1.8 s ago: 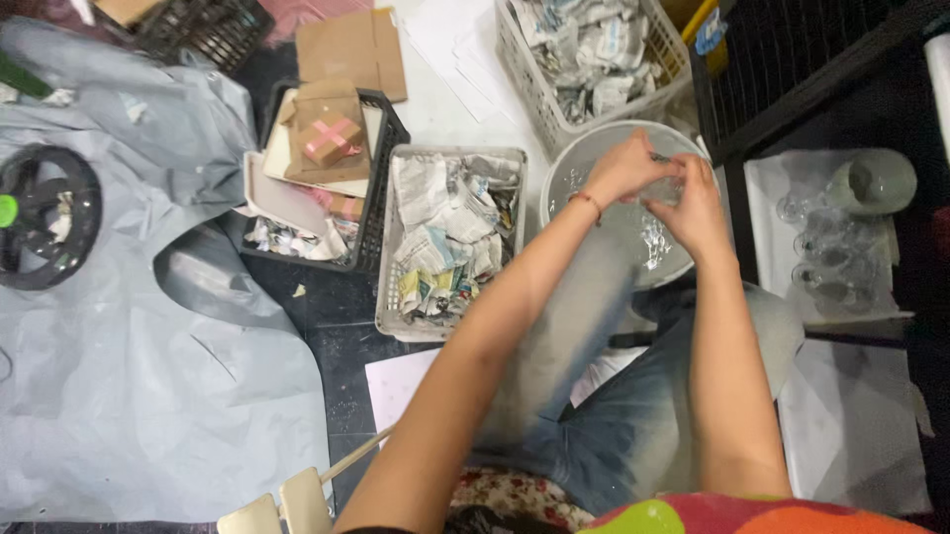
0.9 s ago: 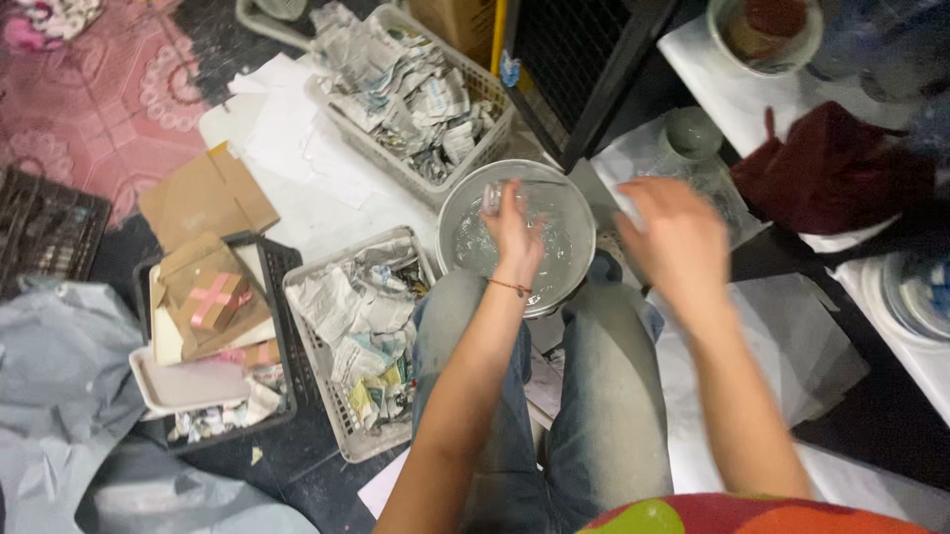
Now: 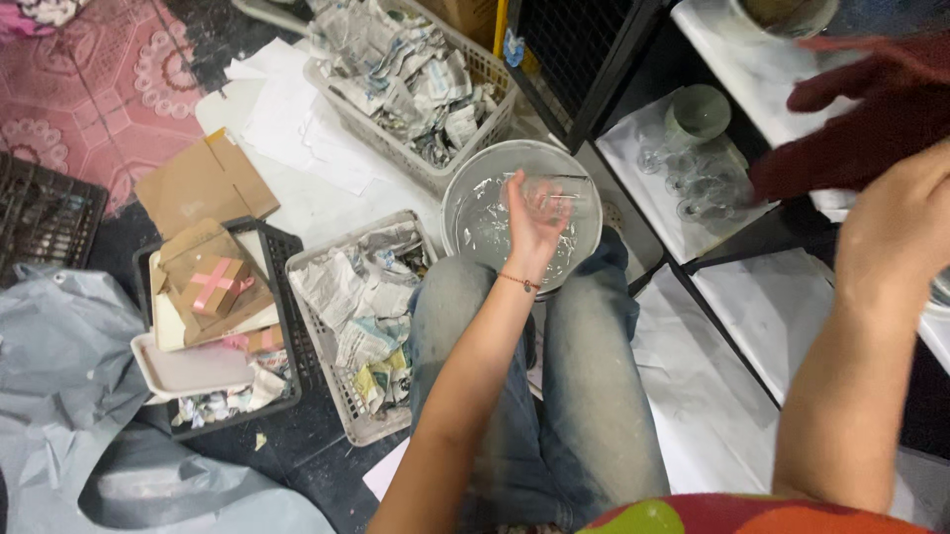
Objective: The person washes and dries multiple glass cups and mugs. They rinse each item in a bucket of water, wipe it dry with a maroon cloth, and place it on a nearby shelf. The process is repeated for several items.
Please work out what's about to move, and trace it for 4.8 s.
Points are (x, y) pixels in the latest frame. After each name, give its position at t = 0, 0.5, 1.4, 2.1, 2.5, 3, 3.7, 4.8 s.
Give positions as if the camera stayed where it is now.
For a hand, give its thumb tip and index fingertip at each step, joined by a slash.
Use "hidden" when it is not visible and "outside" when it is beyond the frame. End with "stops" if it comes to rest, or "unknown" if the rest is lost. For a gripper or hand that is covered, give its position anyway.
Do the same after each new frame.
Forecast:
clear drinking glass: (558, 197) (506, 179) hidden hidden hidden hidden hidden hidden
maroon cloth: (864, 126) (556, 111) (469, 191) (497, 165) (485, 190) (508, 155) (460, 157) (455, 163)
left hand: (520, 177)/(527, 177) (521, 163)/(506, 158) (515, 198)/(505, 172) (498, 196)/(502, 181) (504, 183)/(507, 167) (485, 198)/(490, 185) (455, 170)/(471, 163) (440, 169)/(463, 161)
right hand: (916, 129)/(896, 103) (617, 79)/(604, 50) (479, 147)/(496, 131) (543, 96)/(548, 105) (486, 148)/(524, 84) (512, 110)/(530, 96) (449, 145)/(467, 110) (457, 187)/(484, 138)

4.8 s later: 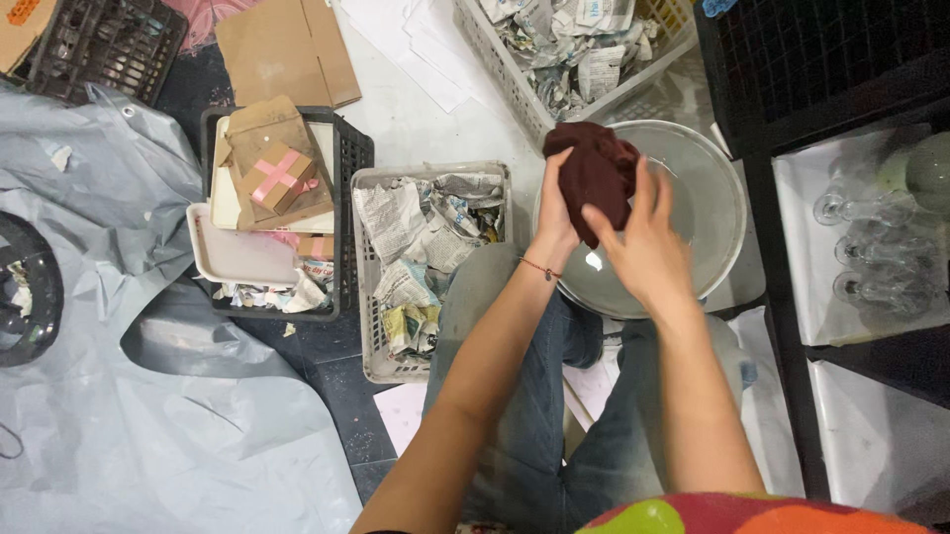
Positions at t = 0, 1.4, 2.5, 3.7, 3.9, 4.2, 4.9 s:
clear drinking glass: hidden hidden hidden (608, 163) (586, 141) (642, 165) (723, 159)
maroon cloth: (594, 175) (596, 160) (603, 171) (611, 157) (570, 164) (591, 176) (650, 210)
left hand: (565, 154)/(596, 149) (567, 153)/(592, 145) (582, 151)/(596, 139) (605, 187)/(598, 149) (577, 188)/(595, 155) (636, 202)/(621, 162) (627, 179)/(656, 174)
right hand: (588, 216)/(647, 158) (608, 224)/(642, 185) (640, 222)/(643, 190) (582, 190)/(649, 143) (550, 216)/(605, 158) (598, 176)/(652, 138) (733, 141)/(723, 124)

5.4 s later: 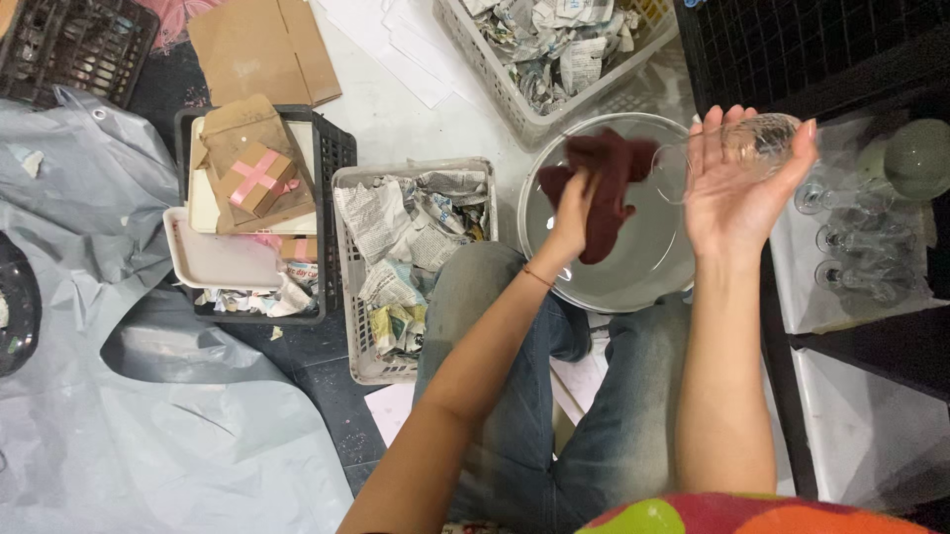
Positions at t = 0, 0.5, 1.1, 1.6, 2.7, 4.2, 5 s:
clear drinking glass: (727, 154) (719, 161) (698, 151) (694, 157) (703, 167) (690, 168) (665, 174)
maroon cloth: (601, 185) (616, 197) (607, 181) (634, 185) (595, 201) (587, 193) (650, 188)
left hand: (615, 182)/(620, 163) (597, 178)/(625, 189) (614, 196)/(612, 180) (615, 215)/(627, 191) (583, 177)/(602, 176) (550, 162)/(598, 147) (632, 216)/(645, 195)
right hand: (818, 130)/(751, 116) (786, 131)/(726, 128) (733, 118)/(725, 114) (725, 124)/(730, 117) (741, 126)/(697, 131) (746, 139)/(699, 142) (712, 135)/(701, 127)

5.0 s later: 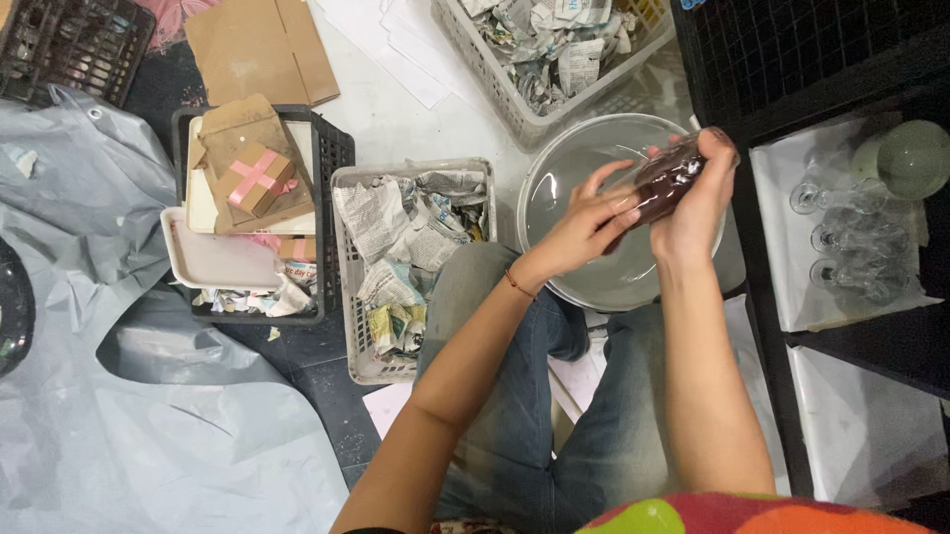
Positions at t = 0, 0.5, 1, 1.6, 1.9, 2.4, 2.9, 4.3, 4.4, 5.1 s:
clear drinking glass: (668, 177) (664, 170) (721, 168) (677, 159) (704, 169) (676, 175) (689, 165) (677, 168) (666, 169) (648, 167)
maroon cloth: (653, 190) (633, 187) (661, 180) (657, 169) (683, 176) (670, 181) (676, 170) (662, 176) (657, 176) (634, 175)
left hand: (635, 218)/(648, 197) (618, 204)/(587, 191) (613, 198)/(612, 180) (595, 198)/(598, 166) (621, 237)/(632, 203) (624, 236)/(656, 214) (603, 186)/(631, 197) (634, 204)/(615, 177) (623, 203)/(602, 164) (604, 201)/(597, 193)
right hand: (715, 139)/(704, 131) (725, 139)/(684, 137) (801, 143)/(748, 133) (739, 136)/(710, 125) (786, 141)/(750, 129) (727, 150)/(709, 125) (732, 149)/(738, 126) (733, 131)/(706, 120) (708, 136)/(688, 122) (698, 136)/(686, 123)

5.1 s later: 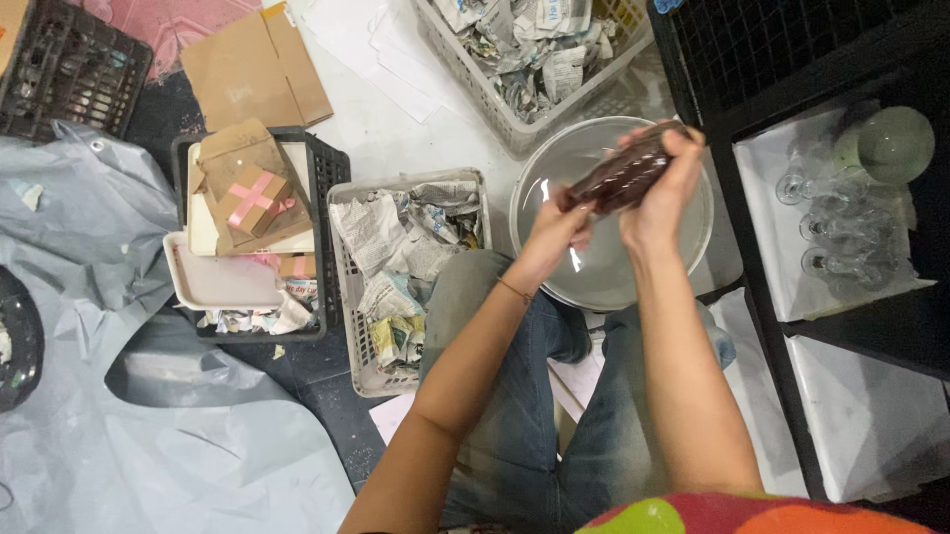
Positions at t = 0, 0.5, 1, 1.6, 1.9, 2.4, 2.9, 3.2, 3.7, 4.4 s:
clear drinking glass: (631, 169) (708, 165) (797, 317) outside outside outside outside outside outside outside
maroon cloth: (619, 178) (687, 177) (661, 267) outside outside outside outside outside outside outside
left hand: (592, 205)/(586, 198) (627, 206)/(624, 197) (575, 201)/(628, 192) outside outside outside outside outside outside outside
right hand: (676, 136)/(664, 124) (782, 136)/(753, 129) (867, 304)/(819, 275) outside outside outside outside outside outside outside

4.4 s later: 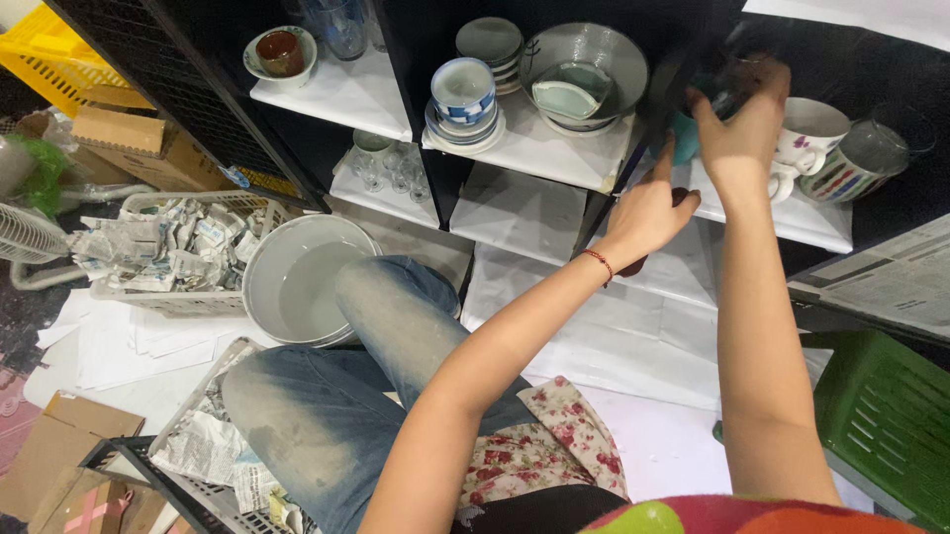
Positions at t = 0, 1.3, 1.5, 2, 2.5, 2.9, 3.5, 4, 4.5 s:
maroon cloth: (634, 264) (428, 246) (380, 237) (316, 99) (337, 54) (307, 73) (298, 88) stops
blue-tinted drinking glass: (340, 28) (340, 28) (340, 28) (340, 28) (340, 28) (340, 28) (340, 28) (331, 8) outside
left hand: (695, 199)/(663, 135) (301, 200)/(310, 183) (314, 229)/(307, 204) (253, 169)/(284, 149) (331, 91)/(328, 64) (316, 98)/(306, 50) (333, 125)/(318, 80) (329, 89)/(313, 46) (328, 79)/(317, 38)
right hand: (698, 102)/(746, 71) (472, 240)/(464, 226) (392, 202)/(377, 200) (298, 92)/(314, 58) (345, 78)/(325, 45) (299, 58)/(285, 33) (329, 109)/(301, 66) (321, 28)/outside (318, 15)/(310, 7)

